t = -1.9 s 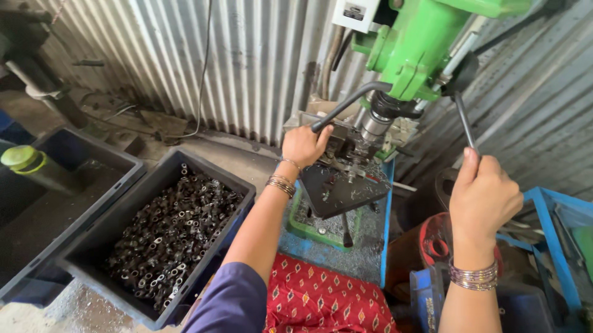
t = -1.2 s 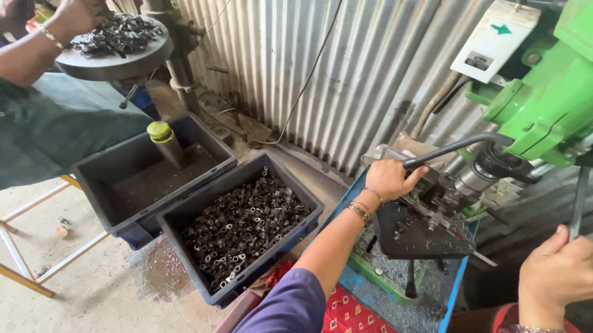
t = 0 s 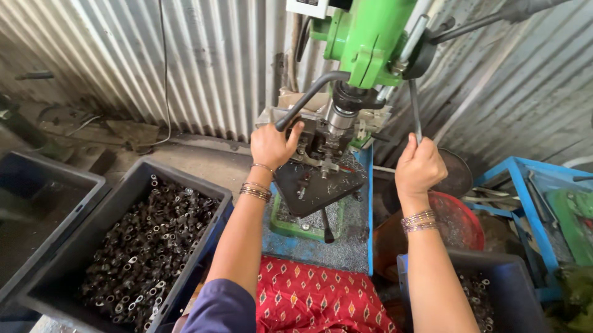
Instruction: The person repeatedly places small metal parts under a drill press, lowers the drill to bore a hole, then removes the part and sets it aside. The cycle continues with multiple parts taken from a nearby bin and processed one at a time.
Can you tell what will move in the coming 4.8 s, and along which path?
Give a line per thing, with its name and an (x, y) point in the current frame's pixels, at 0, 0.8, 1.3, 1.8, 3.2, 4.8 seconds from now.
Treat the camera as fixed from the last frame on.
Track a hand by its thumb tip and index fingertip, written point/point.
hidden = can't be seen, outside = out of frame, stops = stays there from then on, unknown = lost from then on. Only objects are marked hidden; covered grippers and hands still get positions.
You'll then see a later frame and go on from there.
drill press feed handle: (414, 104) (409, 104) (408, 103) (408, 104) (411, 109) (447, 42)
metal toggle clamp: (301, 155) (296, 156) (295, 156) (297, 155) (296, 159) (283, 153)
left hand: (302, 125)/(296, 122) (296, 122)/(293, 114) (296, 121)/(294, 113) (295, 121)/(294, 114) (286, 137)/(272, 124) (312, 185)/(296, 174)
right hand: (410, 133)/(418, 141) (405, 127)/(415, 135) (405, 125)/(414, 133) (405, 124)/(414, 131) (407, 139)/(421, 140) (478, 2)/(486, 13)

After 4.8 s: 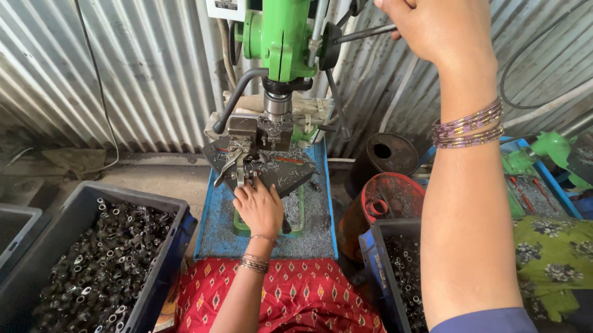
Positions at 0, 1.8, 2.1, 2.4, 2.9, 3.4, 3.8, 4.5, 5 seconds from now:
drill press feed handle: (361, 34) hidden (368, 34) (371, 34) (373, 37) (358, 85) (361, 88) (347, 96) (346, 95)
metal toggle clamp: (235, 155) (235, 155) (235, 155) (235, 155) (248, 156) (252, 157) stops
small dark metal part: (250, 180) (277, 152) stops
left hand: (272, 185)/(254, 177) (272, 150)/(271, 149) (272, 143)/(267, 144) (272, 159)/(268, 148) (235, 120)/(226, 108) (244, 121)/(237, 122) (243, 120)/(238, 123) (243, 120)/(237, 124) (242, 119)/(232, 139)

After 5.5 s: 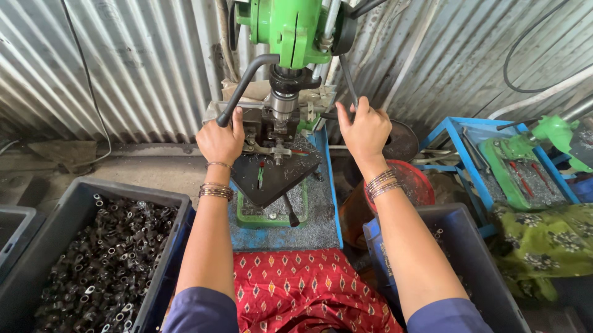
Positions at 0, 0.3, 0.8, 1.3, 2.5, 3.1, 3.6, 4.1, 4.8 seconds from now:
drill press feed handle: (348, 80) (348, 79) (347, 79) (349, 78) (346, 76) (361, 79) (356, 73) (351, 71) (350, 72)
metal toggle clamp: (253, 148) (253, 147) (253, 147) (254, 147) (256, 149) (244, 149) (237, 151) stops
left hand: (241, 107)/(230, 131) (240, 106)/(229, 131) (240, 106)/(229, 131) (241, 106)/(230, 130) (243, 111)/(234, 124) (258, 147)/(229, 134) (263, 137)/(266, 129) (331, 177)/(322, 160) (295, 157)/(295, 147)
right hand: (339, 104)/(356, 110) (339, 103)/(356, 111) (339, 101)/(355, 109) (339, 100)/(355, 109) (338, 87)/(349, 99) (357, 106)/(376, 110) (364, 97)/(374, 108) (359, 96)/(369, 110) (359, 96)/(368, 111)

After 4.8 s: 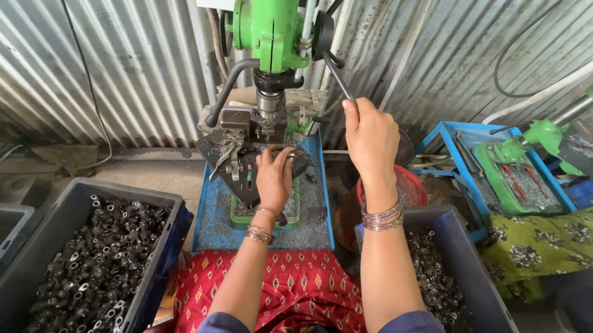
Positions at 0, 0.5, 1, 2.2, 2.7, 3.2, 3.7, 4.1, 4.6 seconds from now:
metal toggle clamp: (228, 154) (228, 154) (228, 154) (248, 152) stops
small dark metal part: (285, 154) (263, 147) (265, 141) (270, 143) stops
left hand: (288, 160)/(288, 150) (262, 144)/(259, 137) (264, 137)/(254, 135) (244, 118)/(238, 111) (242, 116)/(237, 111) stops
right hand: (346, 100)/(356, 115) (348, 102)/(356, 116) (349, 102)/(357, 115) (344, 114)/(350, 116) (343, 112)/(350, 114) stops

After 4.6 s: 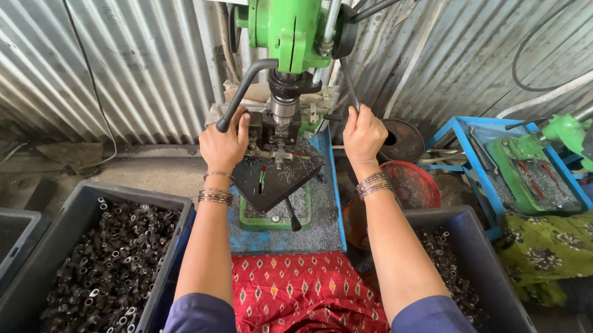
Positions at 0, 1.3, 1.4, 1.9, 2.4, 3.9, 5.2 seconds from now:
metal toggle clamp: (256, 152) (257, 151) (257, 151) (257, 153) (251, 158) (235, 151) (239, 153)
left hand: (247, 114)/(243, 109) (248, 114)/(244, 110) (248, 114)/(244, 110) (247, 114)/(244, 110) (240, 133)/(218, 117) (256, 163)/(241, 155) (273, 187)/(266, 180)
right hand: (351, 107)/(359, 108) (351, 104)/(358, 105) (351, 104)/(358, 105) (347, 99)/(353, 99) (352, 111)/(360, 119) (352, 104)/(362, 119) (356, 104)/(366, 119)

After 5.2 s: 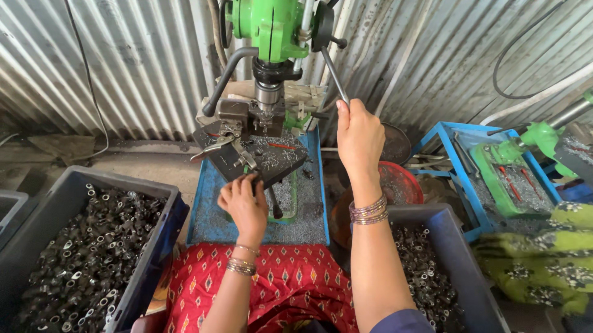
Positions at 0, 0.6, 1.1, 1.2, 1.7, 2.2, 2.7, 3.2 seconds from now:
drill press feed handle: (335, 73) (336, 74) (335, 74) (334, 74) (335, 76) (336, 76) (338, 75) (345, 54)
small dark metal part: (254, 179) (245, 165) (285, 157) (278, 156) (265, 137) (266, 131) stops
left hand: (261, 182)/(254, 174) (254, 169)/(252, 162) (272, 153)/(281, 152) (268, 151)/(277, 148) (256, 137)/(250, 125) (271, 143)/(273, 139) (202, 165)/(187, 136) (105, 269)/(67, 235)
right hand: (340, 101)/(350, 116) (342, 101)/(352, 116) (341, 102)/(351, 118) (341, 102)/(351, 118) (342, 103)/(352, 119) (342, 103)/(352, 118) (345, 102)/(355, 118) (357, 77)/(371, 89)

